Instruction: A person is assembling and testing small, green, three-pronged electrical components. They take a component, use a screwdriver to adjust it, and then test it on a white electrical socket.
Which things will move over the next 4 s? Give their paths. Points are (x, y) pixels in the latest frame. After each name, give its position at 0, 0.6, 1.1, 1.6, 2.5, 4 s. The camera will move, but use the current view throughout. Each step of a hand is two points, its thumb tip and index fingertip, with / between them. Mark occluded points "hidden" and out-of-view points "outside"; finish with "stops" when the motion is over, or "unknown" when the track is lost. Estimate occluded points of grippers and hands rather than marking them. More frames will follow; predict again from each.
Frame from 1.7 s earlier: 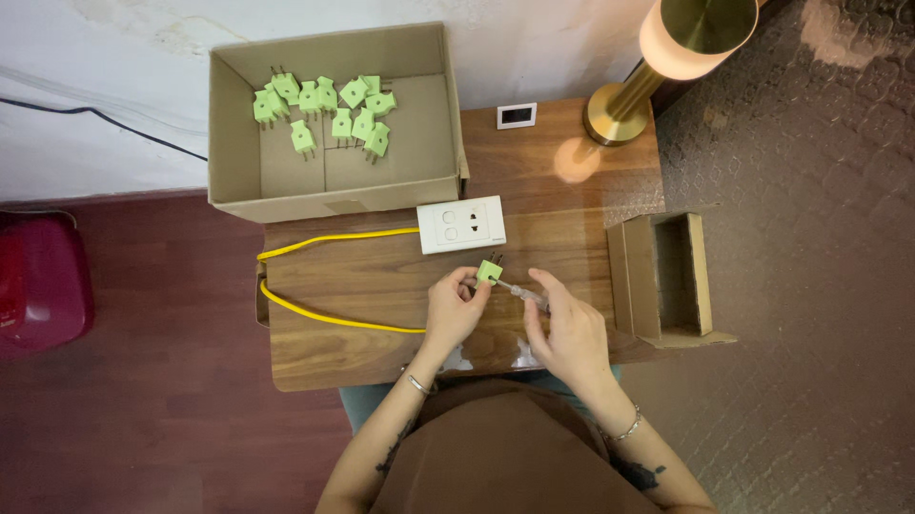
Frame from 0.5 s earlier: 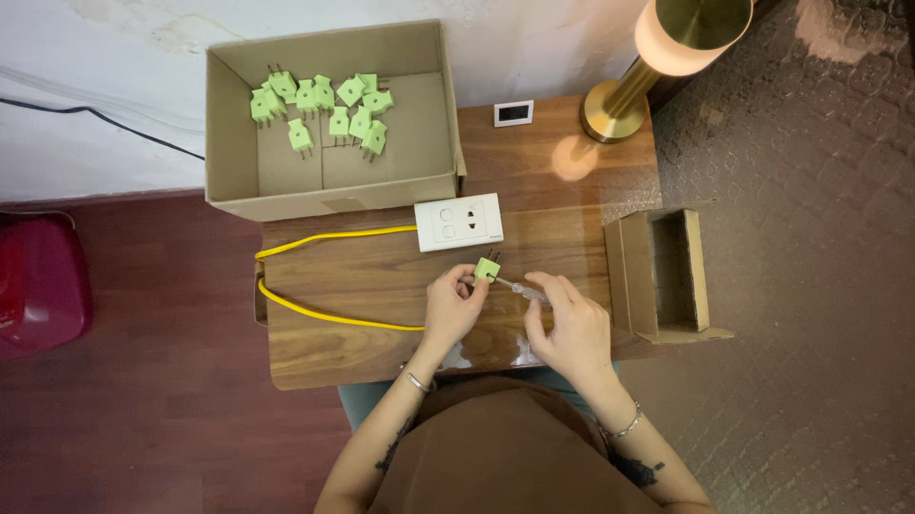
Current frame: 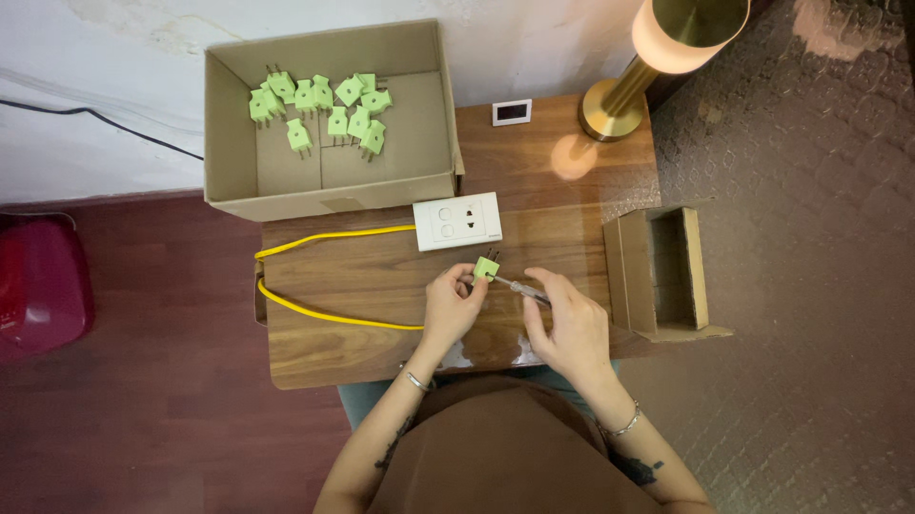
right hand: (528, 302)/(525, 275) (524, 297)/(528, 276) (535, 296)/(533, 268) (529, 304)/(528, 272) (522, 291)/(539, 295) (526, 304)/(527, 298)

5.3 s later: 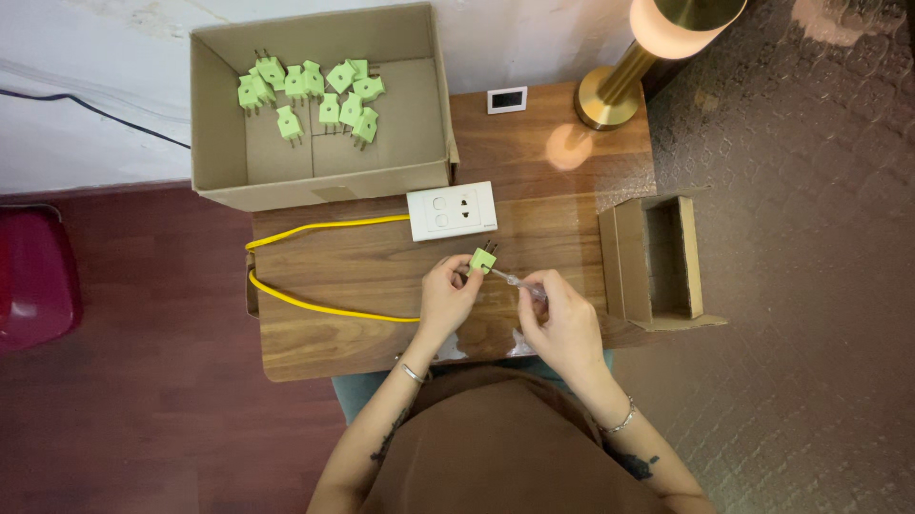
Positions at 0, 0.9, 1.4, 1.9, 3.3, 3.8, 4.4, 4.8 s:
green plug on yellow cable: (482, 260) (483, 261) (484, 260) (484, 261) (483, 261) (495, 267) (479, 212) (473, 200)
clear-handled screwdriver: (518, 283) (517, 284) (518, 282) (518, 281) (550, 229) stops
left hand: (477, 272)/(475, 262) (479, 274)/(477, 263) (480, 273)/(477, 262) (479, 273)/(477, 261) (479, 273)/(477, 260) (487, 281)/(485, 269) (469, 282)/(480, 272) (445, 238)/(427, 215)
right hand: (526, 296)/(525, 287) (515, 295)/(521, 287) (514, 285)/(528, 290) (512, 285)/(528, 289) (545, 245)/(558, 241) (501, 283)/(484, 271) (473, 221)/(468, 206) (465, 211)/(462, 192)

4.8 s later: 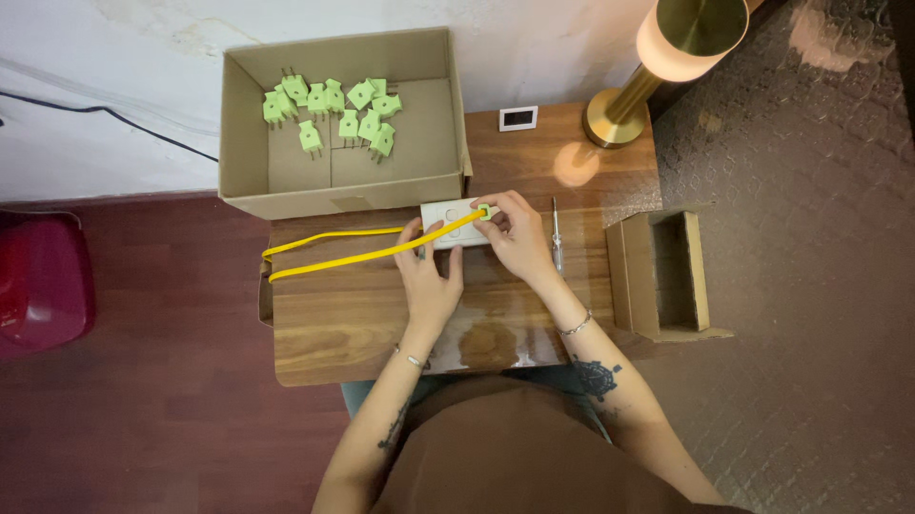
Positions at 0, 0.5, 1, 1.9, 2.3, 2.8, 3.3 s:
left hand: (458, 248)/(441, 225) (463, 238)/(445, 217) (461, 236)/(452, 213) (459, 233)/(449, 219) (446, 228)/(448, 216) stops

